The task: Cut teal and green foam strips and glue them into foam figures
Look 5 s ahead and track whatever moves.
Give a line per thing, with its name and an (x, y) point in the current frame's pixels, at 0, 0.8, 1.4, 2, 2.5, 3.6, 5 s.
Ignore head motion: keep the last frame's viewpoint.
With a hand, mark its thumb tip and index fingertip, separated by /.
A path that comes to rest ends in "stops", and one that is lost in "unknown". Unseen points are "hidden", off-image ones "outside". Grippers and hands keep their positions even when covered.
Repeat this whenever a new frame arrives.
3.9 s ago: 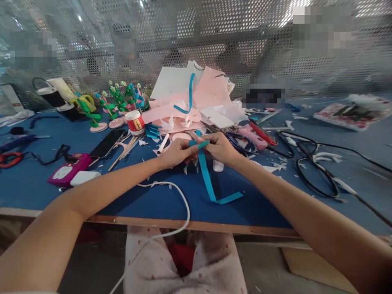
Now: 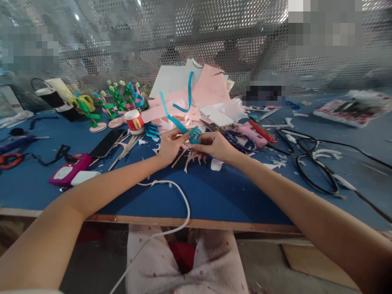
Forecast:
teal foam strip: (186, 131) (192, 134) (198, 139) (198, 139) (189, 135) stops
left hand: (195, 133)/(192, 134) (196, 138)/(200, 133) (202, 151)/(203, 134) (197, 142)/(195, 136) (197, 138)/(193, 135) (193, 133)/(192, 132) (197, 138)/(193, 139)
right hand: (187, 150)/(195, 151) (189, 150)/(195, 150) (194, 145)/(204, 151) (188, 148)/(190, 145) (190, 146)/(191, 145) (189, 148)/(193, 145) (194, 146)/(199, 144)

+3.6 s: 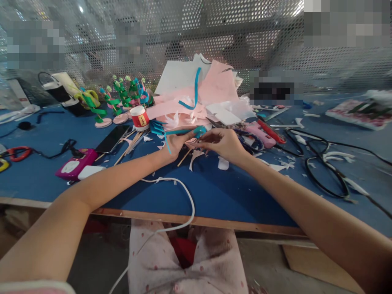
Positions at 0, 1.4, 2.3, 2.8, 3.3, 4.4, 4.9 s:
right hand: (195, 146)/(199, 143) (200, 144)/(204, 142) (205, 130)/(207, 146) (195, 144)/(206, 142) (196, 143)/(207, 146) (196, 145)/(201, 146) (195, 144)/(208, 147)

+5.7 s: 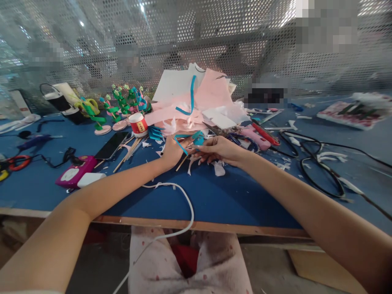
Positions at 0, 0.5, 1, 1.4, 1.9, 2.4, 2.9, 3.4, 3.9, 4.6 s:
left hand: (197, 136)/(196, 136) (197, 137)/(196, 136) (201, 143)/(201, 139) (201, 143)/(202, 138) (200, 140)/(195, 136) (200, 140)/(194, 136) (200, 140)/(195, 137) (200, 137)/(197, 135) (197, 136)/(196, 135) (204, 147)/(203, 143)
right hand: (195, 148)/(194, 153) (191, 154)/(198, 156) (196, 150)/(200, 154) (195, 148)/(204, 144) (193, 150)/(202, 150) (193, 149)/(200, 149) stops

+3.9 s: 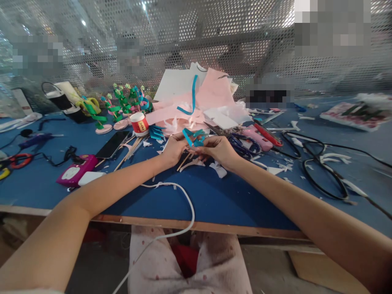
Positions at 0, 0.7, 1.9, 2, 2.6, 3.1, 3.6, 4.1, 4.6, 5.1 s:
left hand: (199, 136)/(197, 135) (205, 147)/(205, 143) (195, 136)/(192, 132) (196, 136)/(193, 132) (200, 139)/(197, 136) (199, 139)/(197, 135) (200, 140)/(197, 133) (196, 135)/(194, 136) (198, 139)/(197, 138) (203, 143)/(202, 138)
right hand: (193, 150)/(200, 153) (195, 153)/(199, 151) (194, 146)/(198, 147) (194, 146)/(198, 147) (196, 144)/(203, 145) (200, 144)/(204, 144) (197, 142)/(198, 146) (196, 143)/(200, 144) (198, 145)/(200, 146) (203, 143)/(213, 150)

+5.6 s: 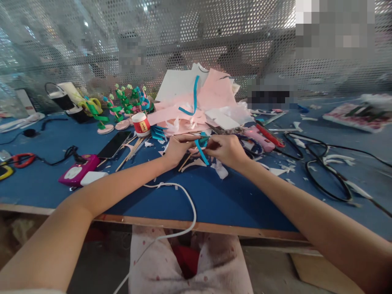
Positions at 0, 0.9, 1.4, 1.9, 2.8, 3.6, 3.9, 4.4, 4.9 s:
left hand: (201, 142)/(199, 137) (202, 139)/(202, 137) (206, 146)/(207, 137) (203, 139)/(198, 137) (198, 135)/(195, 139) (202, 137)/(193, 144) (204, 138)/(195, 144) stops
right hand: (201, 149)/(209, 152) (194, 153)/(199, 153) (200, 148)/(204, 151) (194, 150)/(196, 152) (194, 150)/(198, 154) (195, 149)/(205, 150) (196, 149)/(201, 147) (194, 155)/(203, 152) (194, 151)/(200, 155)

